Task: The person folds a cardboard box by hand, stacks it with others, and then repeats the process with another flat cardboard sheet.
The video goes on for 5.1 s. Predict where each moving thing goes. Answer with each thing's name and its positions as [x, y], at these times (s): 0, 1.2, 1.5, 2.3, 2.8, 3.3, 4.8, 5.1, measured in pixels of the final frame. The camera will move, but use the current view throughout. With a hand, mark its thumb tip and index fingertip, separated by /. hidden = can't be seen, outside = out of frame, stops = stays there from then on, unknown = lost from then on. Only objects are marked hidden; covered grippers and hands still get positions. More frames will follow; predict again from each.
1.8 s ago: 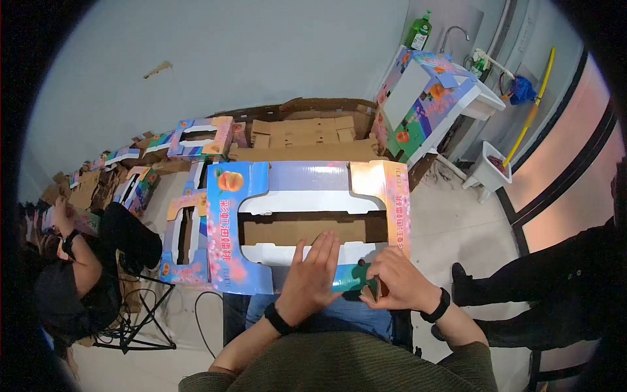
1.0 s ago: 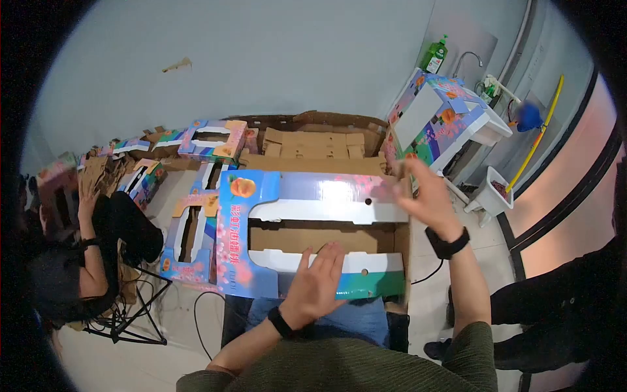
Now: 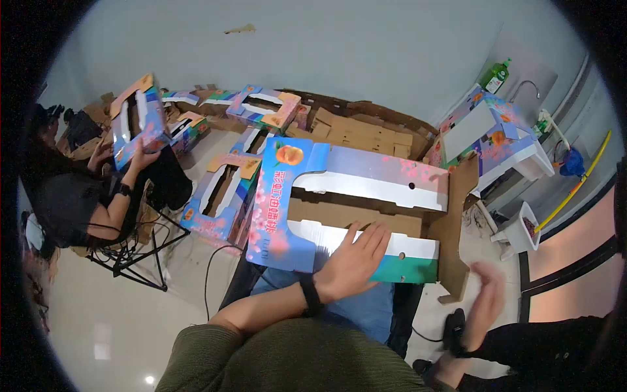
peach-print cardboard box: [351, 214] [353, 211] [351, 217] [358, 228] [343, 234] [357, 243] [352, 224] [359, 224]
left hand: [376, 277]/[385, 231] [296, 271]/[282, 223] [242, 236]/[211, 202] [194, 214]/[192, 201] [195, 237]/[196, 220] [199, 212]/[210, 163] [265, 147]/[269, 134] [276, 216]/[303, 184]
right hand: [482, 282]/[471, 263] [359, 287]/[391, 243] [406, 279]/[416, 260] [484, 300]/[482, 291] [470, 286]/[462, 280] [488, 276]/[503, 249] [437, 199]/[459, 185] [456, 227]/[475, 194]

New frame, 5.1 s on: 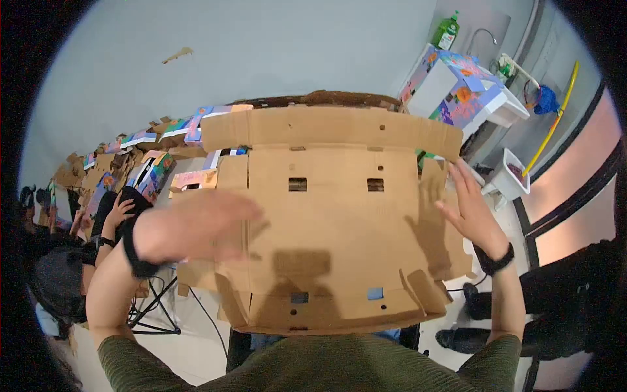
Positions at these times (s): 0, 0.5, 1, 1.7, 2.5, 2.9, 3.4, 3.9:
peach-print cardboard box: [335, 230] [338, 241] [355, 171] [352, 70] [332, 145] [343, 118] [338, 147] [339, 138]
left hand: [242, 256]/[260, 215] [244, 344]/[257, 329] [157, 165]/[184, 135] [228, 66]/[249, 48] [276, 180]/[285, 169] [269, 122]/[284, 110] [286, 190]/[299, 179] [283, 159]/[295, 149]
right hand: [438, 207]/[451, 167] [435, 315]/[430, 294] [515, 203]/[499, 182] [439, 88]/[424, 69] [383, 181]/[376, 173] [394, 127]/[386, 118] [389, 189]/[380, 179] [395, 166]/[386, 156]

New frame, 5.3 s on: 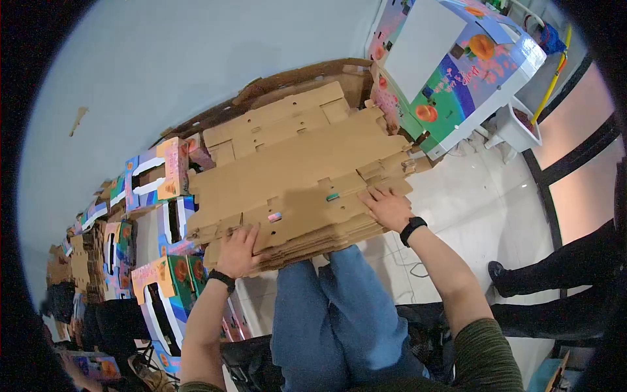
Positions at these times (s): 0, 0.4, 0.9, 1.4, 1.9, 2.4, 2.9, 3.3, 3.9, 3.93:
left hand: [266, 256]/[255, 227] [267, 256]/[259, 229] [251, 242]/[250, 218] [272, 273]/[270, 238] [261, 262]/[270, 234] [267, 263]/[272, 232] [250, 275]/[245, 249] [188, 372]/[174, 342] [216, 375]/[205, 349] [218, 375]/[208, 350]
right hand: [371, 212]/[364, 195] [369, 201]/[359, 191] [370, 192]/[367, 186] [371, 242]/[366, 207] [377, 217]/[366, 201] [379, 215]/[364, 199] [383, 237]/[375, 202] [437, 254]/[438, 219] [464, 292]/[471, 262] [464, 293]/[471, 263]

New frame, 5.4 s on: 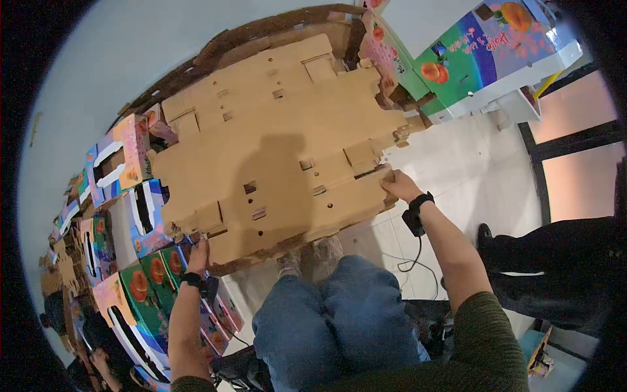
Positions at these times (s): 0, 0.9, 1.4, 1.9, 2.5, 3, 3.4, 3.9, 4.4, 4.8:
peach-print cardboard box: [132, 323] [132, 323] [132, 323] [132, 323] [132, 323] [132, 323] [132, 323] [142, 331] [141, 331] [137, 336]
left hand: [202, 237]/[204, 242] [226, 242]/[233, 244] [188, 267]/[191, 257] [237, 373]/[221, 362] [230, 348]/[210, 337] [241, 360]/[220, 351] [248, 376]/[218, 356] [188, 361]/[153, 360] [184, 358]/[148, 357] [177, 366]/[140, 365]
right hand: [381, 179]/[392, 177] [385, 178]/[380, 186] [412, 175]/[427, 177] [430, 329]/[432, 307] [437, 320]/[431, 308] [437, 313]/[431, 302] [437, 315]/[434, 303] [436, 331]/[443, 318] [436, 341]/[443, 329] [433, 339]/[439, 327]

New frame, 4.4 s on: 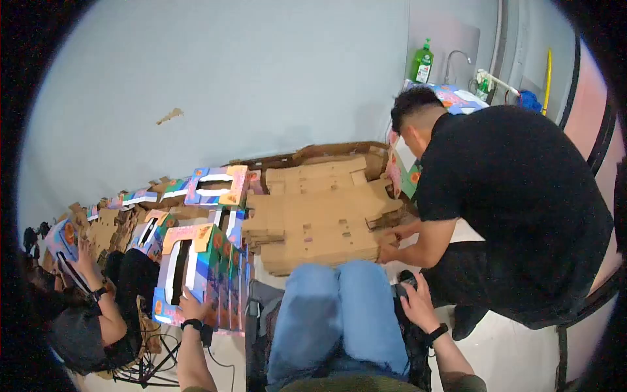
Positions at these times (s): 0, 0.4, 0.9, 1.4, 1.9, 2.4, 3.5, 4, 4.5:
left hand: [210, 301]/[181, 284] [204, 297]/[173, 279] [195, 287]/[168, 277] [202, 291]/[176, 278] [204, 295]/[176, 280] [261, 227]/[229, 179] [256, 266]/[238, 234] [259, 256]/[258, 244] [270, 242]/[269, 244]
right hand: [403, 296]/[405, 281] [402, 299]/[404, 286] [401, 299]/[403, 285] [398, 303]/[400, 289] [399, 302]/[401, 287] [383, 217]/[376, 220] [388, 243]/[380, 242] [376, 267]/[379, 270] [392, 232]/[395, 237]

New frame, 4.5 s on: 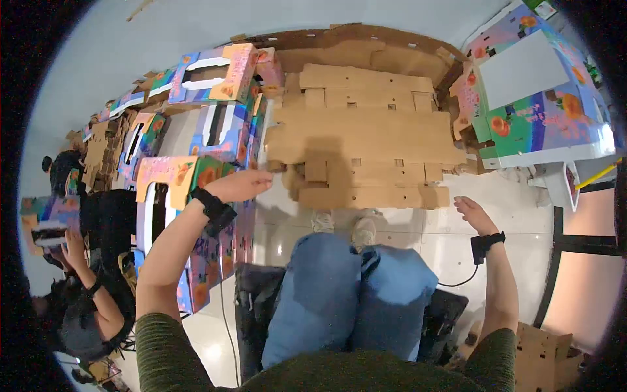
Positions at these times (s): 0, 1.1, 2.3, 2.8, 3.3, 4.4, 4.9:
flat brown cardboard sheet: [364, 137] [362, 132] [367, 152] stops
peach-print cardboard box: [167, 216] [167, 216] [167, 216] [168, 217] [171, 215] [352, 321] [352, 318]
left hand: [270, 186]/[269, 184] [294, 197]/[290, 195] [270, 183]/[271, 158] [194, 269]/[163, 252] [195, 262]/[159, 247] [360, 389]/[380, 390] outside
right hand: [457, 200]/[454, 203] [431, 197]/[432, 203] [485, 194]/[485, 180] [505, 298]/[511, 271] [481, 326]/[488, 297] outside outside

